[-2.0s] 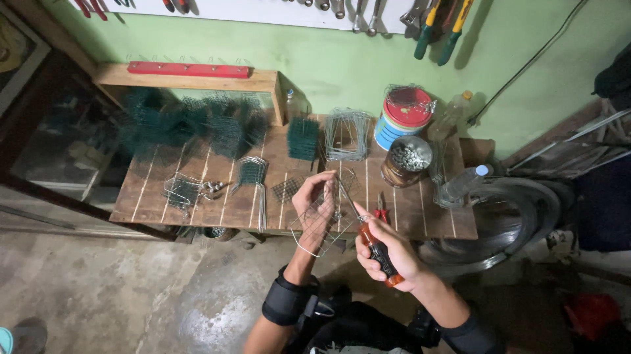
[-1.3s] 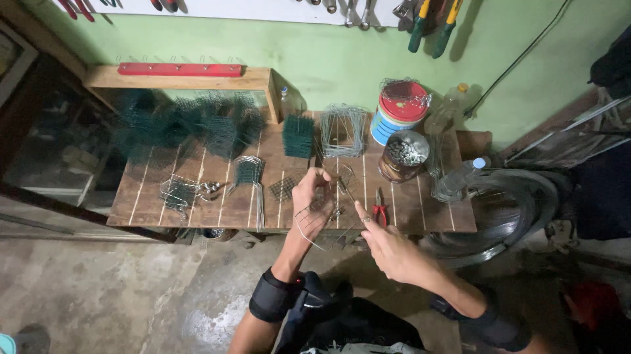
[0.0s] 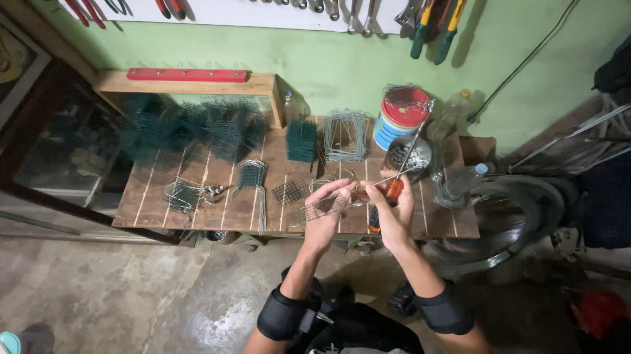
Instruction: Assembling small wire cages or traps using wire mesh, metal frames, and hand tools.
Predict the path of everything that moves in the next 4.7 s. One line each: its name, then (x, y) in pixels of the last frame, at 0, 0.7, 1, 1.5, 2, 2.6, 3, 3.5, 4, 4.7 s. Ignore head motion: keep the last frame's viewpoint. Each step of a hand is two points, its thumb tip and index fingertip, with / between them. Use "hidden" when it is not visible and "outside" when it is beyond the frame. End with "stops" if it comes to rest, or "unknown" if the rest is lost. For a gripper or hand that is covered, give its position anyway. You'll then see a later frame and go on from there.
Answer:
orange-handled screwdriver: (397, 180) (400, 180) (398, 178) (396, 176) (380, 175) (407, 173) (401, 182) (382, 204) (399, 193) (407, 187)
wire mesh panel with metal frame: (327, 206) (317, 208) (320, 217) (328, 224) (329, 215) (374, 204) (374, 178) (354, 187) (354, 174) (340, 179)
left hand: (347, 192)/(349, 181) (346, 193)/(350, 185) (355, 190)/(354, 179) (362, 191)/(363, 186) (361, 191)/(358, 185) (375, 199)/(376, 184) (364, 189)/(351, 163) (349, 175)/(333, 168) (344, 178)/(339, 160) (332, 172)/(337, 164)
right hand: (370, 188)/(381, 172) (374, 189)/(387, 177) (371, 188)/(383, 174) (372, 187)/(382, 175) (369, 182)/(375, 175) (381, 178)/(388, 174) (375, 193)/(380, 178) (368, 210)/(374, 190) (388, 185)/(390, 183) (393, 185)/(399, 184)

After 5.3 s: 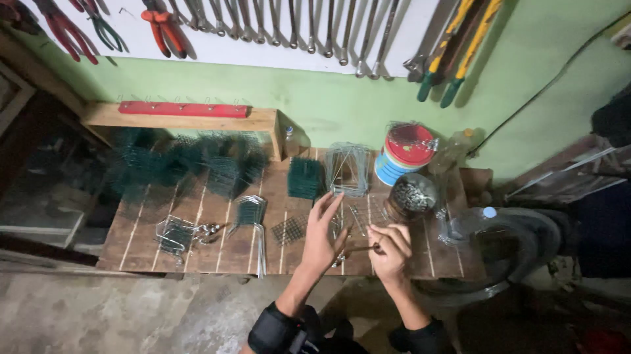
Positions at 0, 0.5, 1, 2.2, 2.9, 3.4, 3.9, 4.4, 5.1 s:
orange-handled screwdriver: (377, 247) (351, 264) (387, 267) (404, 248) (404, 248) (404, 248) (404, 248) hidden hidden
wire mesh panel with metal frame: (342, 214) (311, 202) (300, 202) (309, 216) (309, 221) (305, 234) (318, 214) (312, 231) (315, 245)
small silver fastener: hidden hidden hidden hidden hidden hidden (395, 168) (399, 182) (389, 184)
left hand: (346, 230)/(342, 195) (315, 196)/(318, 188) (311, 198)/(314, 191) (332, 203)/(330, 199) (327, 206)/(325, 203) (324, 218)/(321, 217) (337, 200)/(337, 197) (337, 222)/(337, 221) (338, 241)/(339, 238)
right hand: (370, 230)/(371, 230) (333, 241)/(336, 239) (393, 260)/(395, 255) (399, 202)/(401, 205) (399, 209)/(389, 203) (390, 201)/(388, 199) (392, 174)/(396, 167) (392, 187)/(401, 184) (387, 189)/(393, 180)

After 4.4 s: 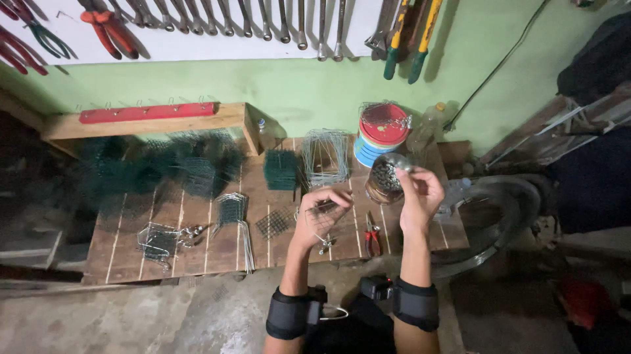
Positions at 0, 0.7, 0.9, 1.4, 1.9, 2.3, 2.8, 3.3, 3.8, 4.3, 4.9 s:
wire mesh panel with metal frame: (321, 216) (324, 229) (323, 228) (316, 222) (318, 221) (316, 222) (326, 227) (313, 201) (311, 187) (318, 204) (342, 216)
small silver fastener: (406, 169) (397, 171) (398, 172) (398, 170) (394, 172) (361, 196) (357, 187) (365, 186) (368, 187) (357, 185) (339, 182)
left hand: (346, 208)/(346, 206) (346, 226)/(348, 223) (347, 224)/(347, 221) (342, 217)/(341, 214) (342, 217)/(342, 213) (341, 214)/(340, 210) (341, 218)/(338, 216) (324, 197)/(323, 185) (326, 194)/(326, 186) (333, 199)/(331, 183) (336, 191)/(338, 180)
right hand: (400, 174)/(409, 171) (395, 175)/(401, 166) (396, 177)/(402, 168) (400, 175)/(404, 166) (394, 176)/(401, 169) (380, 180)/(392, 161) (379, 181)/(380, 177) (382, 178)/(382, 176) (380, 180)/(377, 175) (372, 180)/(369, 176) (345, 186)/(342, 182)

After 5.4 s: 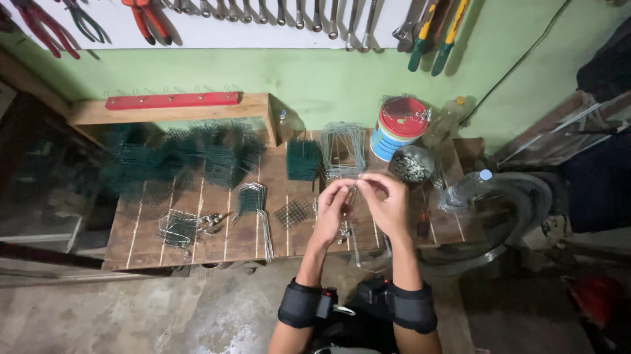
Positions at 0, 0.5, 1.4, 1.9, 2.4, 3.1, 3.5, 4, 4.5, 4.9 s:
orange-handled screwdriver: (424, 215) (424, 215) (439, 222) (451, 163) (409, 187) (413, 192) (409, 193) stops
wire mesh panel with metal frame: (363, 226) (347, 240) (300, 230) (325, 228) (340, 244) (347, 246) (346, 244) (346, 246) stops
small silver fastener: (355, 182) hidden hidden hidden hidden (344, 168) (343, 165) (343, 165) (344, 169) (345, 172)
left hand: (347, 188)/(355, 185) (317, 185)/(324, 177) (310, 169)/(307, 147) (328, 161)/(327, 133) (332, 182)/(334, 165) (340, 185)/(344, 168) (338, 184)/(342, 166) (338, 185)/(343, 167) (341, 187)/(345, 170) (340, 188)/(346, 172)
right hand: (360, 184)/(361, 177) (423, 184)/(425, 180) (432, 222)/(442, 229) (449, 173)/(457, 165) (439, 171)/(440, 174) (439, 176)/(442, 180) (430, 183)/(434, 181) (430, 186)/(432, 180) stops

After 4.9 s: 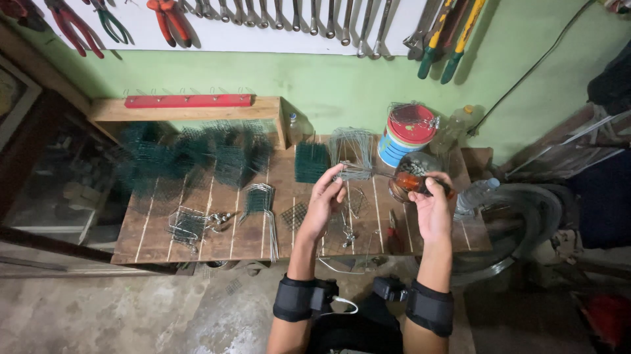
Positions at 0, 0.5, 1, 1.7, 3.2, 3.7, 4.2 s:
orange-handled screwdriver: (401, 180) (394, 195) (395, 188) (400, 187) (403, 193) stops
wire mesh panel with metal frame: (342, 241) (333, 241) (328, 240) (331, 241) (332, 246) stops
right hand: (431, 180)/(432, 177) (401, 202)/(382, 184) (401, 193)/(381, 177) (406, 191)/(384, 175) (407, 207)/(389, 182) stops

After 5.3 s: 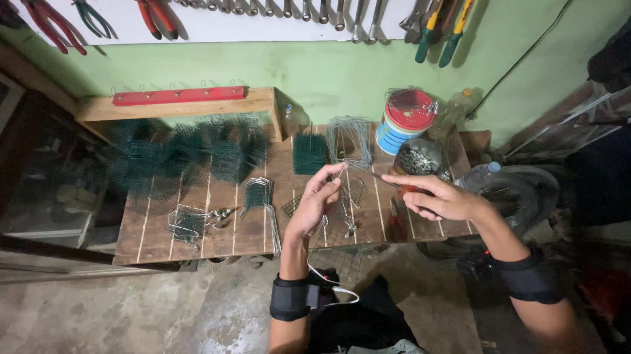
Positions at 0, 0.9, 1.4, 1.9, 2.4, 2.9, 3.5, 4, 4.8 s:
orange-handled screwdriver: (400, 187) (407, 194) (408, 196) (405, 196) (404, 196) (400, 192) (399, 192) (401, 187) (395, 200)
wire mesh panel with metal frame: (337, 250) (344, 255) (342, 257) (340, 257) (338, 255) (341, 253) (348, 246) (356, 239) (365, 225)
right hand: (406, 199)/(386, 176) (412, 212)/(393, 182) (413, 213)/(394, 184) (409, 215)/(390, 184) (407, 214)/(387, 185) (404, 202)/(383, 179) (398, 204)/(381, 178) (404, 199)/(385, 174) (396, 211)/(377, 184)

